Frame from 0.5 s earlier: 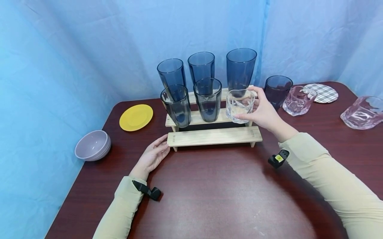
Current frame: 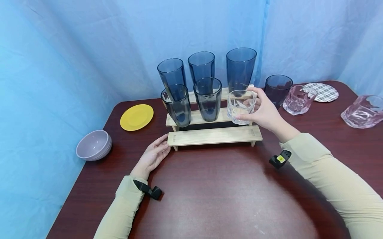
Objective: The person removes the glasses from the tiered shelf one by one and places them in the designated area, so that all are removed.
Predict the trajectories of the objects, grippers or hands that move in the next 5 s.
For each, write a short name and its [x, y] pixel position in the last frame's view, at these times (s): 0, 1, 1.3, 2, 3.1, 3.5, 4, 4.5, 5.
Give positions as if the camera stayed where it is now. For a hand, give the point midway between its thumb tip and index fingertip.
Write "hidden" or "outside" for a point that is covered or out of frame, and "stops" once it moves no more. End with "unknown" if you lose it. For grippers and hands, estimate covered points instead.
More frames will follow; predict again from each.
clear faceted glass: [241, 108] [261, 109] [273, 110] [304, 116] [331, 117] [330, 116] [334, 115] stops
right hand: [244, 103] [263, 106] [276, 108] [307, 112] [335, 107] [333, 107] [341, 109] [343, 110] [345, 110]

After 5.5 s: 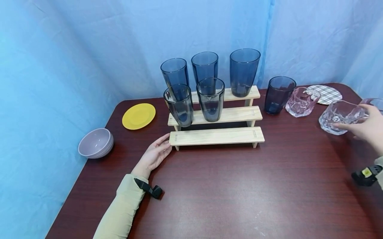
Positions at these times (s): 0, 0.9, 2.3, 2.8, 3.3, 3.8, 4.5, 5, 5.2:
right hand: [352, 114] [337, 119] [251, 104] [231, 100] [219, 95] [216, 94] [217, 94] [219, 96] [222, 96]

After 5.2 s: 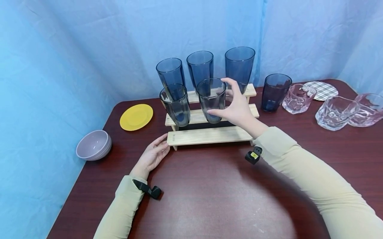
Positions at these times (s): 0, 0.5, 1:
smoky gray tumbler: [212, 101] [231, 97] [253, 102]
right hand: [218, 95] [238, 92] [258, 98]

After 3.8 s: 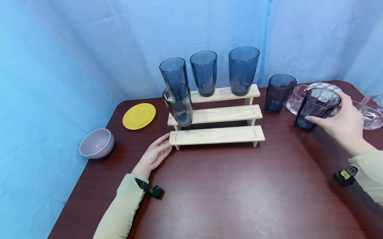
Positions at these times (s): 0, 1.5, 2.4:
right hand: [324, 103] [330, 94] [255, 97]

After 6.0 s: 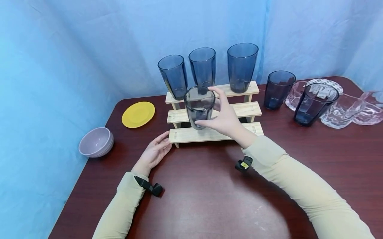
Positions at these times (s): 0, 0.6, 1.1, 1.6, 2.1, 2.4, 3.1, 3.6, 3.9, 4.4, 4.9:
smoky gray tumbler: [200, 108] [230, 112] [255, 112] [274, 112] [281, 112] [281, 112] [279, 109] [279, 110] [281, 108] [283, 106] [282, 109]
right hand: [205, 105] [236, 110] [261, 111] [281, 109] [287, 106] [286, 105] [286, 105] [288, 106] [291, 105] [295, 103] [298, 100]

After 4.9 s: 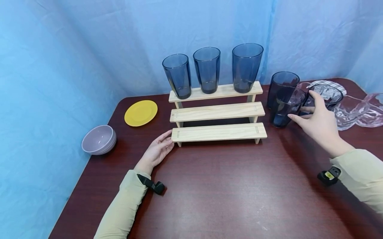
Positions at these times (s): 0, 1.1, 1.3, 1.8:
right hand: [302, 101] [289, 78] [281, 71] [266, 59]

